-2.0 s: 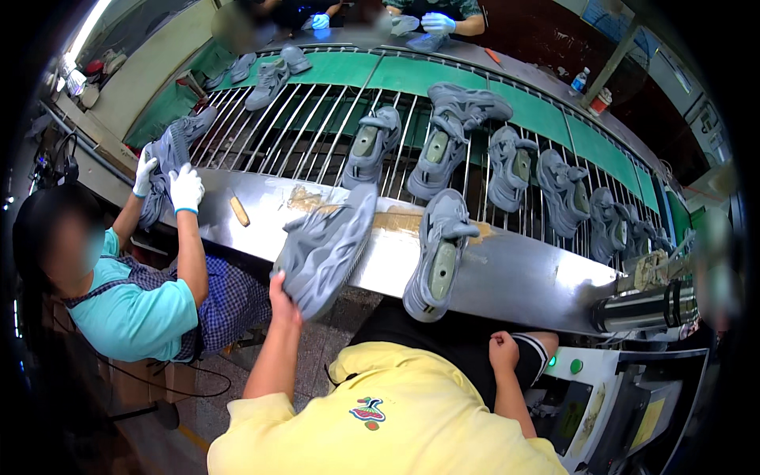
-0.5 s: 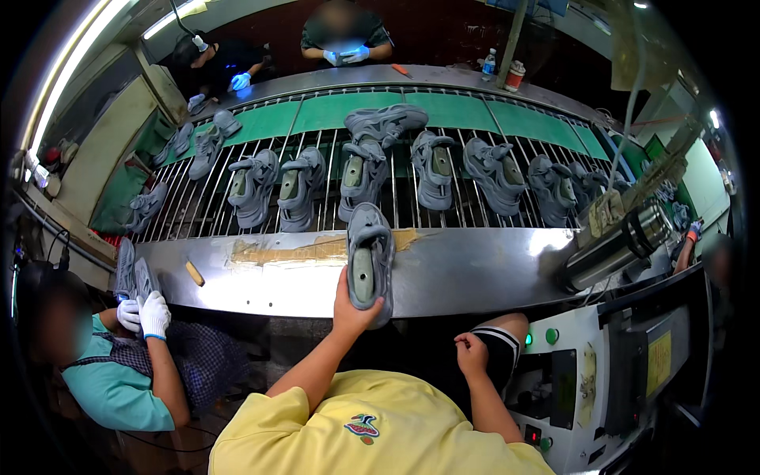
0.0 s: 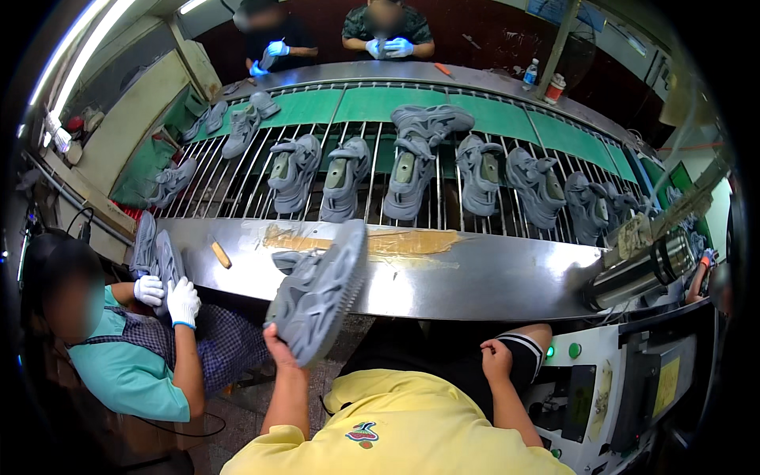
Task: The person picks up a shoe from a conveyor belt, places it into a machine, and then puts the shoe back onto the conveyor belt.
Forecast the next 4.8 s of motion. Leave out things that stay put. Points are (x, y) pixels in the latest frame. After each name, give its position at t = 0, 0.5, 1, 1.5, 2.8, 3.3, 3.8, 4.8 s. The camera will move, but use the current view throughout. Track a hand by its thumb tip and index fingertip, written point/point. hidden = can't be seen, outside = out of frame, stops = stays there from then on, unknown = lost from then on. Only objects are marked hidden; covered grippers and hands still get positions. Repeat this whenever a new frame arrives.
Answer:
gray sneaker: (318, 292) (224, 189) (249, 176) (278, 172) stops
gray sneaker: (432, 121) (432, 121) (432, 121) (438, 119) (518, 236) (593, 455) outside outside
left hand: (272, 324)/(289, 305) (203, 198)/(209, 195) (238, 194)/(226, 187) (427, 136)/(419, 134) (515, 159)/(516, 161) (577, 361)/(567, 365) (486, 284)/(477, 284) (514, 452)/(512, 448)
right hand: (487, 349)/(484, 346) (484, 347)/(482, 348) (479, 344)/(476, 344) (509, 338)/(506, 337) (507, 304)/(552, 275) outside unknown

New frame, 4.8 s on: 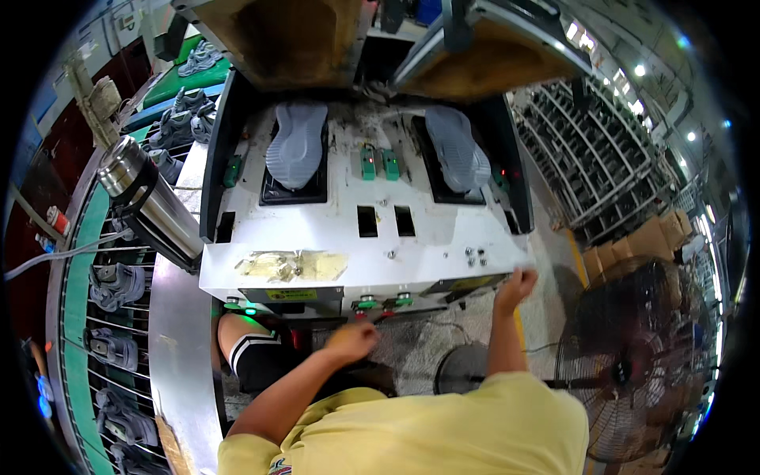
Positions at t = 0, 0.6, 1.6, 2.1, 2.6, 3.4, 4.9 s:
gray sneaker: (297, 145) (297, 145) (309, 141) (324, 136) (272, 165) outside outside
left hand: (375, 337)/(372, 335) (395, 332)/(395, 329) outside outside (206, 453)/(200, 453) outside outside
right hand: (516, 268)/(518, 270) (511, 301)/(503, 307) (292, 123)/(327, 108) (304, 99)/(340, 91) (305, 166)/(299, 144) outside (209, 434)/(207, 431)

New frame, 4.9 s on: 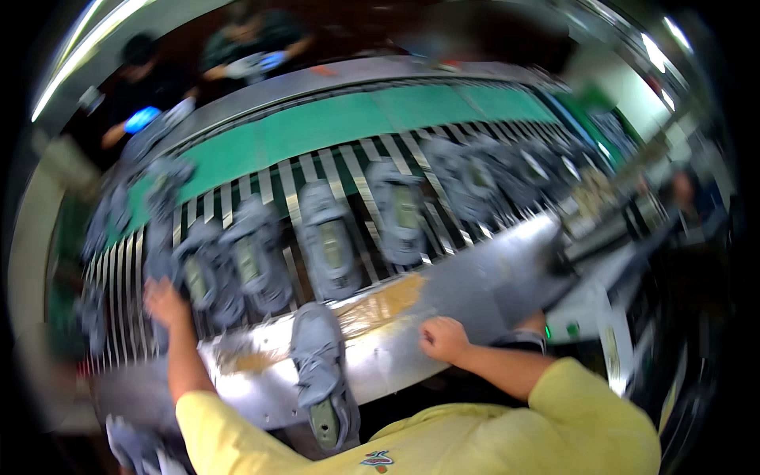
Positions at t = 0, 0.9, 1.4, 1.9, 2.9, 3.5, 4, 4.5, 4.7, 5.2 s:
gray sneaker: (323, 378) (323, 378) (323, 378) (323, 378) (323, 378) (323, 378) (330, 388) (284, 419) (230, 400) (199, 294)
gray sneaker: (163, 273) (252, 457) (584, 355) (656, 334) (638, 312) (638, 312) hidden hidden hidden hidden
left hand: (171, 297)/(163, 279) (330, 430)/(336, 414) (513, 352)/(510, 355) (452, 314)/(451, 320) (528, 321)/(520, 322) (411, 349)/(415, 319) (335, 400)/(296, 369) (278, 446)/(272, 423) (228, 420)/(223, 401) (194, 279)/(183, 264)
right hand: (425, 339)/(428, 336) (443, 376)/(435, 364) (603, 376)/(604, 346) (672, 345)/(678, 339) (606, 384)/(611, 379) (554, 381)/(554, 379) (501, 374)/(500, 375) (493, 368)/(490, 368) (494, 366)/(492, 366) (524, 376)/(522, 375)

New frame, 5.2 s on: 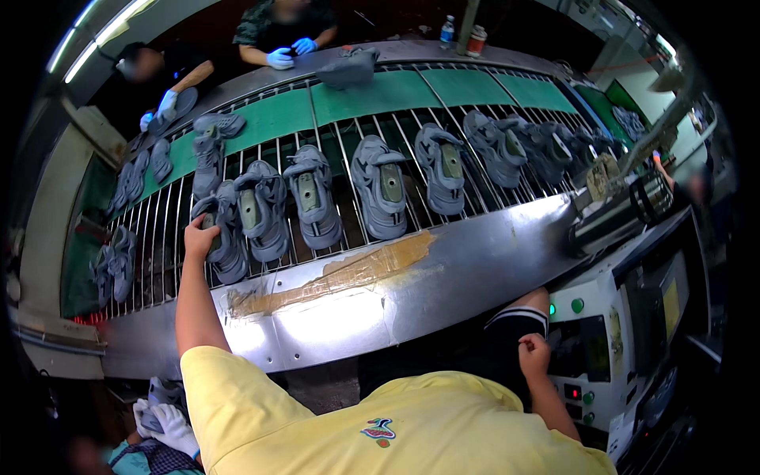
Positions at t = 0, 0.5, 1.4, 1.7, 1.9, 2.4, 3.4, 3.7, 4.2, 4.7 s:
gray sneaker: (661, 396) (661, 396) (654, 392) (663, 399) (666, 407) (641, 417) (185, 292) (194, 247) (222, 229) (222, 229)
gray sneaker: (348, 69) (348, 69) (348, 69) (348, 69) (348, 69) (348, 69) (348, 69) (348, 69) (348, 69) (380, 87)
left hand: (216, 229)/(207, 216) (236, 295)/(225, 285) (325, 301)/(321, 301) (325, 300)/(321, 298) (327, 300)/(323, 299) (426, 321)/(422, 315) (182, 327)/(181, 313) (205, 273)/(186, 265) (322, 123)/(306, 116) (393, 78)/(364, 88)
right hand: (524, 344)/(522, 343) (624, 388)/(627, 385) (661, 385)/(666, 396) (665, 396)/(670, 410) (661, 407)/(667, 425) (626, 441)/(635, 430) (417, 310)/(409, 298) (490, 293)/(488, 290) (510, 275)/(510, 272) (506, 298)/(509, 294)

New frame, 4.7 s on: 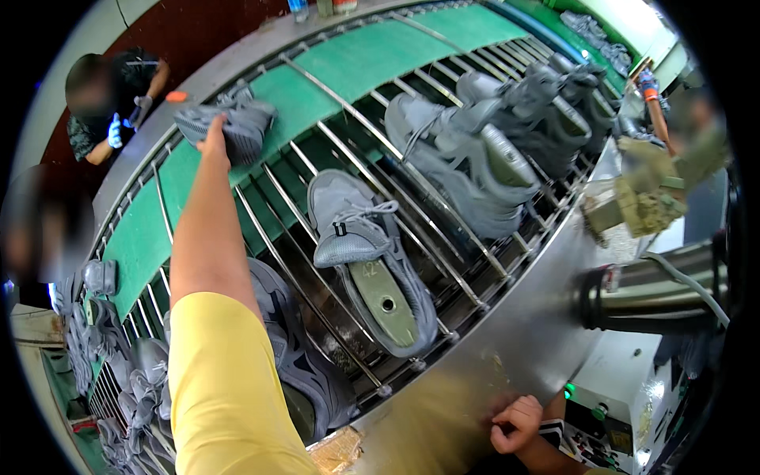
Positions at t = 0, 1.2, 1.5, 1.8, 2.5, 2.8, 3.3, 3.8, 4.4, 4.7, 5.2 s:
gray sneaker: (226, 126) outside (646, 468) hidden hidden (689, 411) hidden hidden (694, 397) hidden hidden
left hand: (224, 113)/(204, 144) outside outside unknown
right hand: (498, 425)/(501, 423) outside outside/(654, 453) unknown

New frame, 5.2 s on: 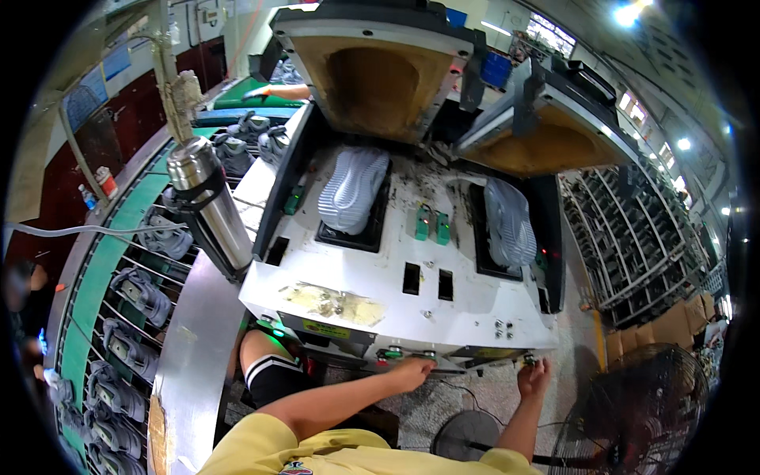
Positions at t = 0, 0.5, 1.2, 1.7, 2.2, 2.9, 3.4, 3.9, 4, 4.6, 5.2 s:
gray sneaker: (353, 189) (353, 189) (398, 188) (298, 274) outside outside stops
gray sneaker: hidden hidden hidden hidden hidden hidden outside hidden hidden outside (369, 213)
left hand: (431, 367)/(433, 366) (216, 387)/(221, 387) (191, 423)/(195, 423) (216, 414)/(210, 388) outside outside outside/(112, 469) unknown
right hand: (544, 358)/(538, 358) (359, 286)/(369, 257) (392, 157)/(420, 149) (334, 278)/(324, 263) unknown

